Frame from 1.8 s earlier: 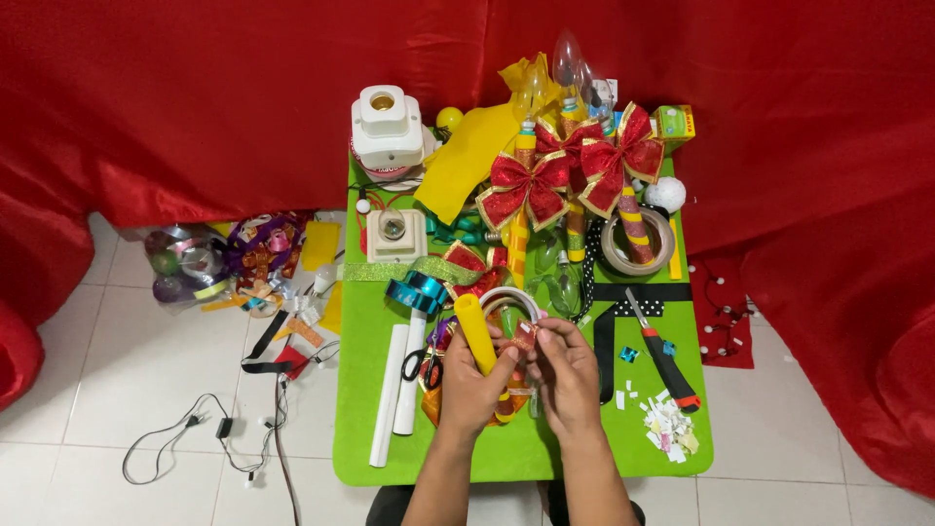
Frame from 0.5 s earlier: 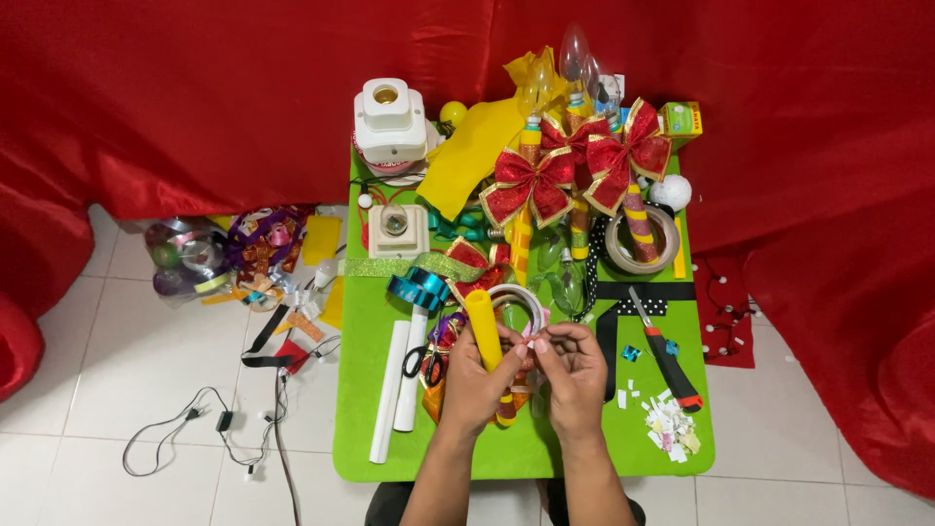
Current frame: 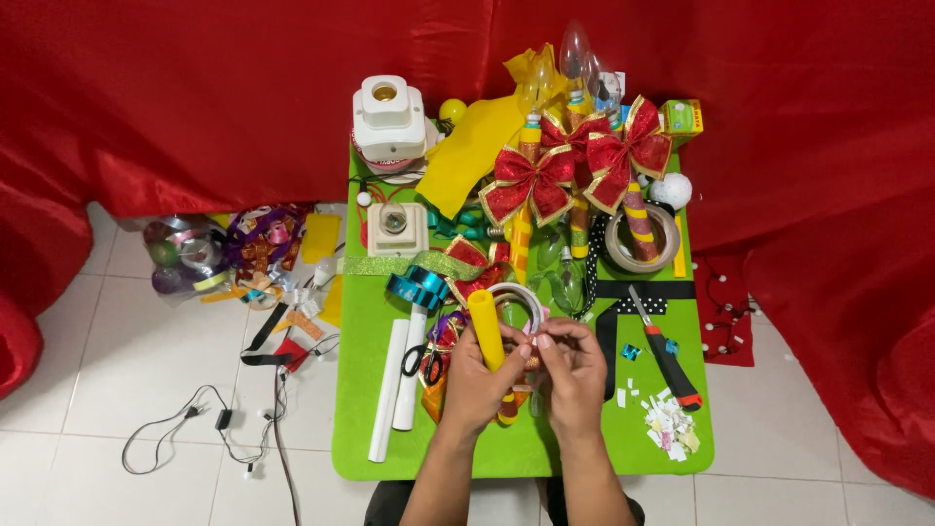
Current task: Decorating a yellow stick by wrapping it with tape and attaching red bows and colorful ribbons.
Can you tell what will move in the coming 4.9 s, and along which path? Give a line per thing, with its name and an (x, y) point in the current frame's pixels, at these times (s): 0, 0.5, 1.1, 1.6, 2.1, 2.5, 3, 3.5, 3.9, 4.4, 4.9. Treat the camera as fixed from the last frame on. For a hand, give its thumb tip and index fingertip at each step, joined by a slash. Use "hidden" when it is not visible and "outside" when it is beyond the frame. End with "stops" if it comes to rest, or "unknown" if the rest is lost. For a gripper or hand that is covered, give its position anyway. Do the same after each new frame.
yellow stick wrapped with orange glitter ribbon: (494, 355) (486, 352) (484, 352) (484, 356) (487, 359) (489, 360) (492, 362) (493, 362) (495, 362) (492, 360) (469, 347)
left hand: (525, 354)/(511, 333) (514, 346)/(498, 329) (514, 347)/(499, 330) (518, 347)/(501, 334) (519, 349)/(502, 337) (520, 346)/(503, 337) (522, 346)/(510, 338) (523, 346)/(509, 337) (527, 348)/(516, 333) (523, 349)/(504, 340) (487, 325)/(468, 323)
right hand: (543, 344)/(549, 332) (523, 348)/(528, 341) (519, 349)/(525, 334) (522, 348)/(524, 335) (525, 347)/(523, 336) (525, 346)/(522, 339) (528, 346)/(523, 339) (528, 347)/(523, 341) (534, 344)/(528, 343) (558, 340)/(553, 341) (675, 391)/(667, 392)

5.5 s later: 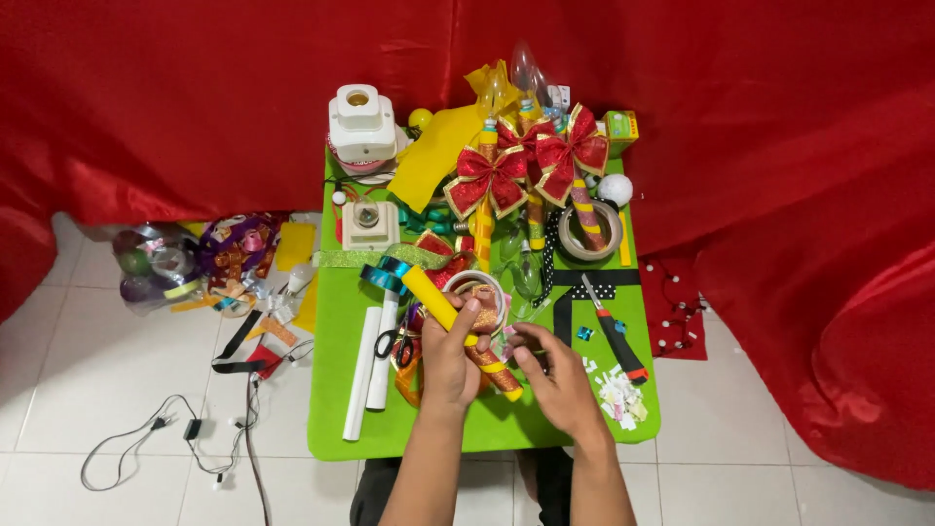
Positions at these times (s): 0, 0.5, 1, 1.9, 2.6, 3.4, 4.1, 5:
yellow stick wrapped with orange glitter ribbon: (463, 333) (478, 343) (490, 348) (490, 334) (488, 333) (480, 337) (493, 354) (506, 361)
left hand: (471, 307)/(458, 306) (495, 318)/(486, 316) (477, 312)/(500, 315) (496, 319)/(491, 308) (487, 313)/(492, 306) (495, 321)/(475, 311) (465, 312)/(466, 287) (480, 320)/(488, 296)
right hand: (515, 354)/(514, 329) (512, 342)/(511, 337) (524, 332)/(526, 325) (512, 339)/(513, 329) (507, 340)/(510, 330) (487, 356)/(494, 335) (508, 343)/(504, 324) (521, 331)/(514, 322)

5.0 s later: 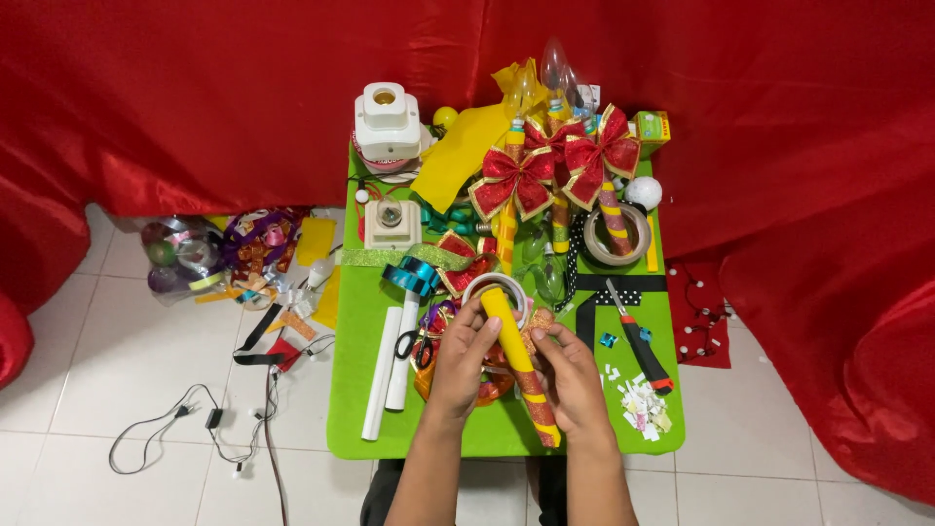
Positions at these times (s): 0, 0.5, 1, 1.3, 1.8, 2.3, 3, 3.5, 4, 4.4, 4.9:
yellow stick wrapped with orange glitter ribbon: (522, 367) (523, 363) (519, 354) (517, 350) (509, 346) (513, 346) (511, 346) (503, 344) (494, 342) (494, 337) (499, 332)
left hand: (498, 324)/(505, 299) (501, 323)/(501, 295) (504, 320)/(492, 298) (503, 320)/(485, 295) (495, 312)/(473, 296) (484, 312)/(492, 290) (489, 313)/(483, 293) (491, 312)/(481, 291) (487, 310)/(473, 294) (464, 307)/(462, 286) (494, 318)/(477, 285)
right hand: (538, 337)/(530, 327) (539, 337)/(535, 328) (535, 338)/(529, 328) (520, 348)/(519, 329) (505, 361)/(512, 321) (510, 360)/(512, 320) (501, 363)/(506, 320) (497, 359)/(505, 313) (482, 362)/(498, 314) (487, 366)/(498, 333) (499, 362)/(507, 328)

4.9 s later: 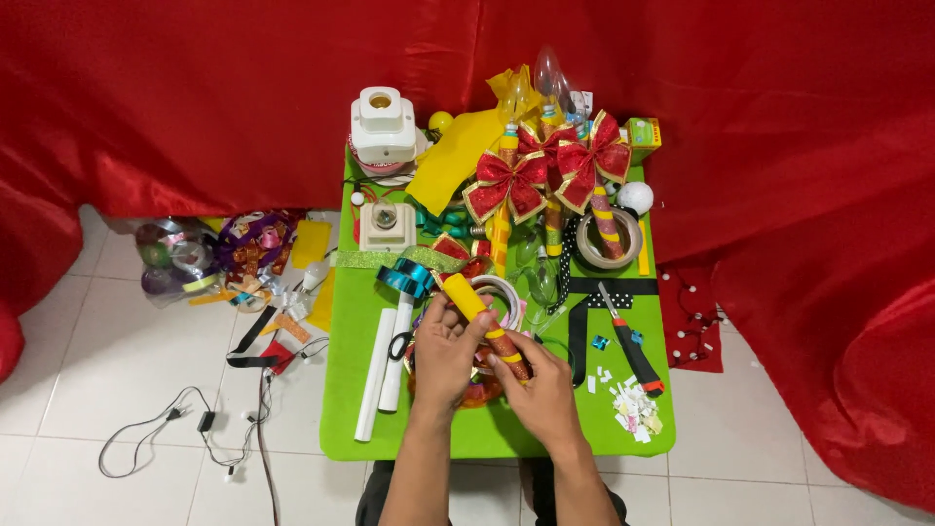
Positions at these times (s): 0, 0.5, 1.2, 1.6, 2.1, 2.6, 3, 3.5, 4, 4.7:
yellow stick wrapped with orange glitter ribbon: (494, 335) (465, 316) (491, 327) (521, 358) (529, 410) (542, 390) (547, 384) (563, 399) (543, 302) (458, 300)
left hand: (488, 321)/(472, 288) (431, 301)/(415, 277) (458, 320)/(444, 286) (504, 381)/(495, 345) (505, 442)/(486, 417) (514, 448)/(505, 413) (489, 442)/(483, 423) (495, 405)/(497, 394) (503, 310)/(491, 286) (435, 279)/(435, 265)
right hand: (494, 364)/(502, 331) (527, 364)/(532, 329) (557, 365)/(546, 342) (596, 361)/(575, 349) (553, 410)/(536, 407) (540, 386)/(534, 375) (544, 379)/(544, 370) (560, 391)/(563, 384) (569, 297)/(556, 286) (499, 323)/(485, 316)

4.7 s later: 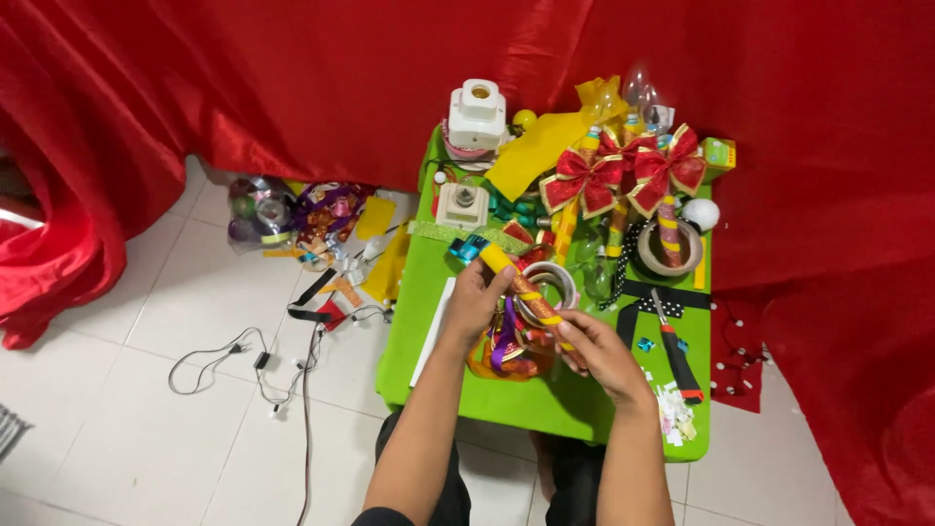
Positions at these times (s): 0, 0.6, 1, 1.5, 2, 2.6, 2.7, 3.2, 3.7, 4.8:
yellow stick wrapped with orange glitter ribbon: (529, 297) (524, 296) (630, 269) (483, 276) (458, 277) (468, 278) (471, 278) (469, 273) (536, 324) (520, 266)
left hand: (514, 273)/(513, 261) (515, 278)/(516, 263) (446, 247)/(480, 229) (476, 259)/(485, 238) (438, 252)/(461, 236) (430, 251)/(479, 239) (432, 250)/(481, 239) (445, 247)/(464, 240) (561, 327)/(553, 329) (541, 292)/(531, 257)
right hand: (565, 325)/(549, 317) (556, 321)/(542, 316) (637, 303)/(614, 287) (534, 315)/(524, 295) (494, 353)/(498, 329) (501, 365)/(503, 321) (498, 367)/(502, 322) (510, 350)/(517, 311) (561, 344)/(569, 308) (567, 311)/(559, 306)

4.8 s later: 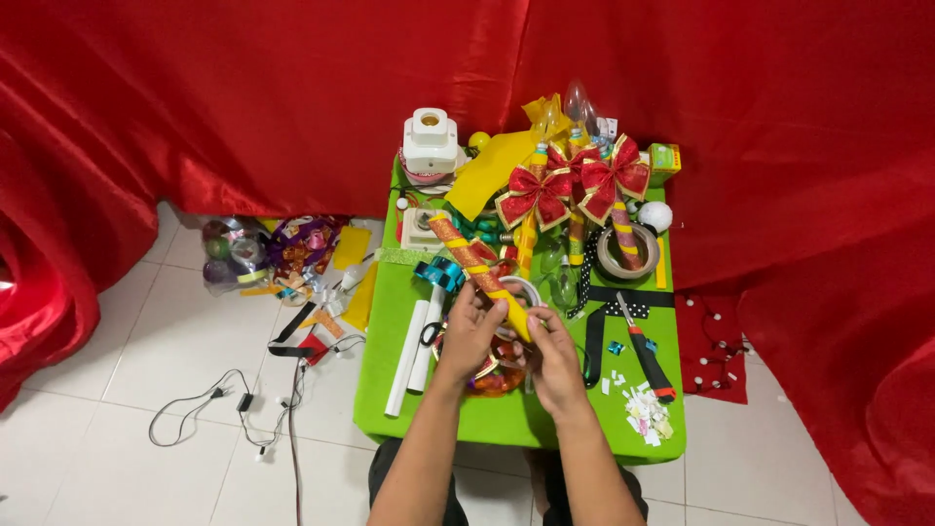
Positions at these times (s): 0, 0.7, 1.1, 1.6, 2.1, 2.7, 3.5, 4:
yellow stick wrapped with orange glitter ribbon: (484, 278) (470, 277) (479, 292) (542, 356) (535, 385) (519, 403) (530, 407) (531, 395)
left hand: (504, 301)/(493, 267) (495, 305)/(488, 271) (501, 321)/(498, 288) (482, 355)/(479, 342) (484, 386)/(480, 366) (459, 380)/(473, 365) (475, 380)/(483, 379) (443, 375)/(436, 366)
right hand: (533, 317)/(527, 313) (506, 331)/(509, 321) (500, 355)/(511, 330) (562, 414)/(557, 388) (566, 432)/(558, 409) (565, 428)/(552, 415) (566, 422)/(557, 405) (570, 414)/(565, 395)

